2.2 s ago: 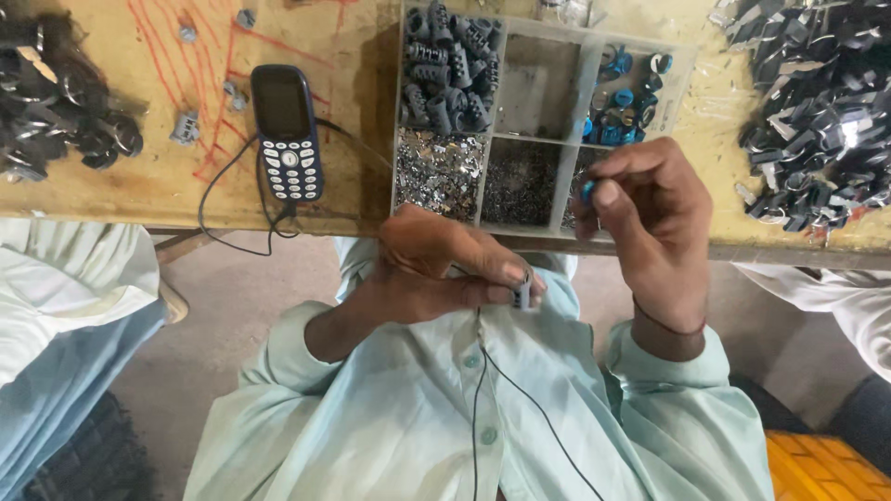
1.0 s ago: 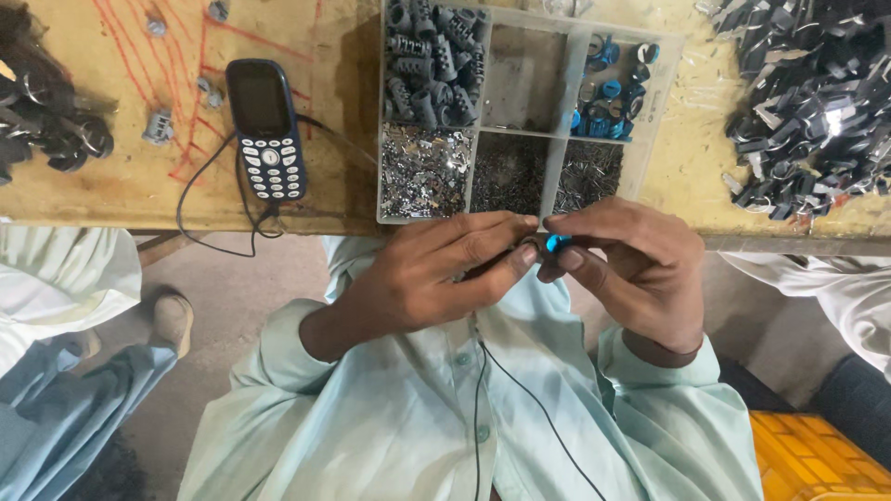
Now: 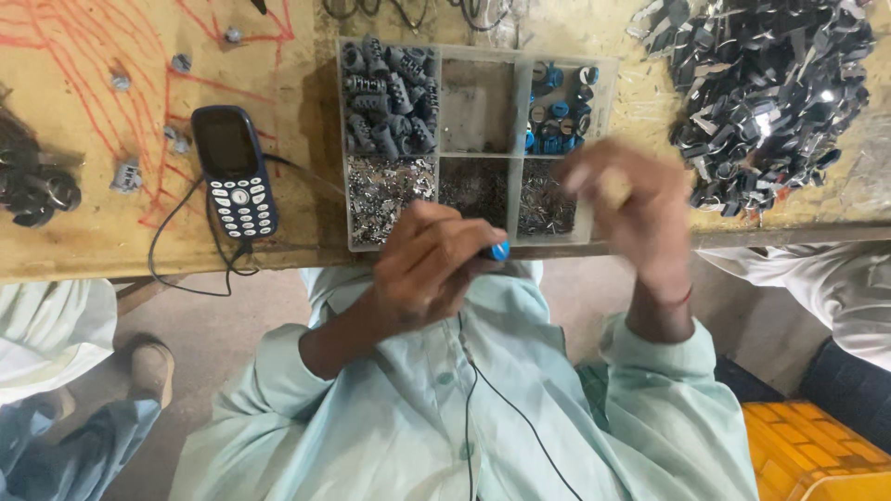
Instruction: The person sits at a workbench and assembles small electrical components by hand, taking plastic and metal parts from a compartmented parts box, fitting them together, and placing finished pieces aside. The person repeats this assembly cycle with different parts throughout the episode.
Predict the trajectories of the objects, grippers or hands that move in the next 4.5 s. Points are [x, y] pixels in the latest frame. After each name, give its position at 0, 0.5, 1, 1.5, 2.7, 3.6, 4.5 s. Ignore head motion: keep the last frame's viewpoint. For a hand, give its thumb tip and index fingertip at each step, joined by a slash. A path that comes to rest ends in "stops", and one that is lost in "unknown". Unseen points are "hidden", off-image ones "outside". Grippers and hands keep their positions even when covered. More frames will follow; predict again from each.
blue lock cap: [498, 250] [496, 222] [495, 232] [509, 254] [532, 238] [616, 136] [616, 136]
pair of black-headed keys on a ring: hidden hidden [542, 233] hidden [541, 217] [606, 158] [606, 158]
left hand: [495, 255]/[496, 231] [485, 225]/[489, 206] [478, 240]/[490, 212] [486, 260]/[495, 234] [518, 258]/[513, 222] [390, 239]/[387, 226] [397, 234]/[397, 218]
right hand: [586, 189]/[569, 164] [697, 34]/[696, 33] [549, 224]/[552, 213] [535, 245]/[521, 218] [513, 246]/[561, 228] [546, 196]/[544, 178] [495, 206]/[493, 194]

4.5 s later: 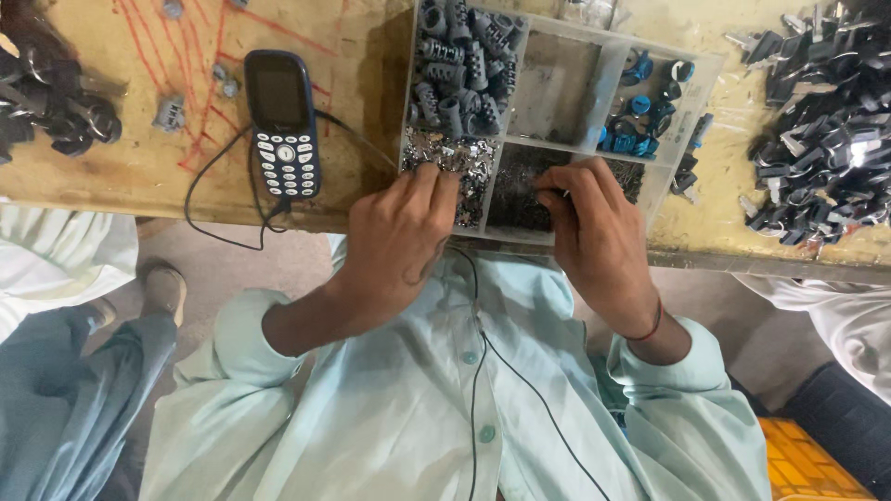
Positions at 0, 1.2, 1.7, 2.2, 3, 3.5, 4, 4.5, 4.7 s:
thin metal pin: hidden hidden hidden hidden [629, 221] [635, 216] [573, 262] hidden hidden
left hand: [440, 211]/[443, 195] [527, 240]/[542, 219] [528, 239]/[531, 227] [543, 250]/[545, 240] [550, 256]/[552, 246] [556, 258]/[558, 248] [559, 262]/[563, 249] [534, 276]/[539, 268] [532, 290]/[538, 282]
right hand: [548, 197]/[549, 184] [561, 230]/[554, 227] [599, 210]/[610, 205] [618, 203]/[627, 196] [637, 202]/[642, 197] [647, 207]/[653, 201] [575, 262]/[584, 253] [565, 241]/[579, 214] [514, 147]/[532, 123]

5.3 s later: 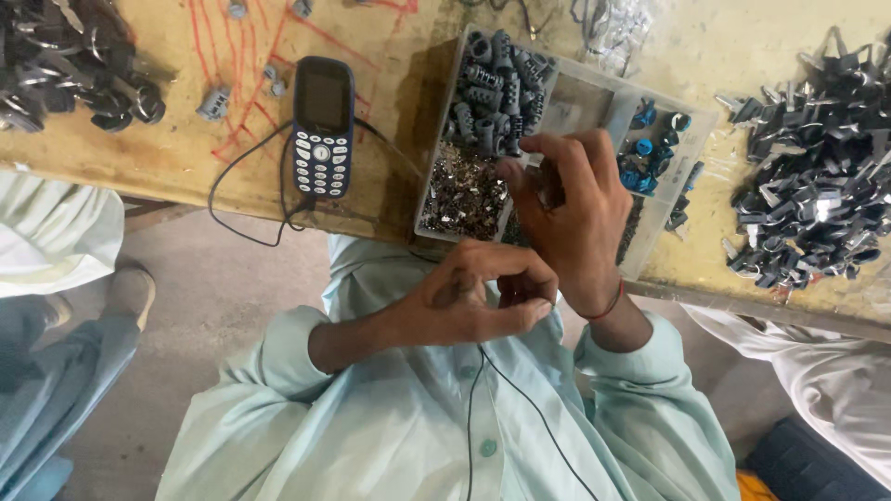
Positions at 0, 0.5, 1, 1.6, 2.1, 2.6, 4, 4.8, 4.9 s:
gray slotted lock cylinder: [696, 171] [696, 171] [696, 171] [696, 171] [696, 171] [696, 171] hidden [585, 186] [596, 192]
blue lock cap: [689, 186] [689, 186] [689, 186] [689, 186] [689, 186] [689, 186] hidden [579, 200] [584, 204]
pair of black-headed keys on a ring: [678, 214] [678, 214] [678, 214] [678, 214] [678, 214] [678, 214] [703, 228] [568, 233] [564, 236]
gray slotted lock cylinder: [526, 160] [552, 246] [548, 260] [565, 265] [557, 259] [550, 253] hidden hidden hidden
blue lock cap: hidden hidden hidden hidden hidden [569, 261] [563, 270] [548, 260] [549, 261]
left hand: [543, 307]/[542, 301] [524, 268]/[530, 260] [536, 271]/[524, 268] [552, 283]/[554, 250] [546, 295]/[553, 280] [526, 276]/[544, 266] [551, 275]/[575, 254] [538, 273]/[553, 239] [547, 275]/[553, 245]
right hand: [499, 165]/[525, 140] [553, 253]/[564, 223] [564, 259]/[559, 247] [551, 265]/[566, 243] [655, 131]/[656, 130] [586, 264]/[601, 234] [690, 244]/[719, 232] [527, 290]/[567, 249] [527, 299]/[563, 250]

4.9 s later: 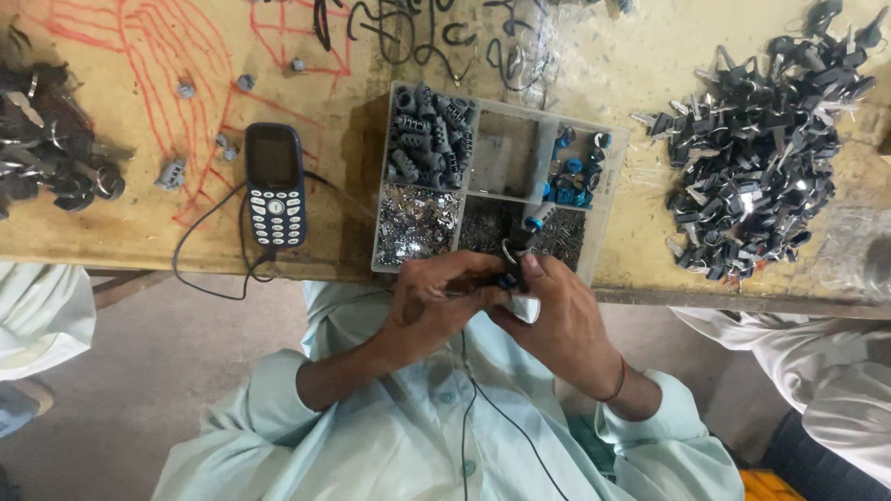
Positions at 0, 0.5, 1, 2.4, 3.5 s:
left hand: [502, 295]/[504, 266] [426, 286]/[439, 248] [419, 268]/[420, 251] [482, 289]/[476, 254] [483, 272]/[489, 266]
right hand: [495, 320]/[521, 269] [522, 247]/[536, 219] [488, 254]/[492, 241] [506, 283]/[501, 271] [549, 254]/[552, 248]

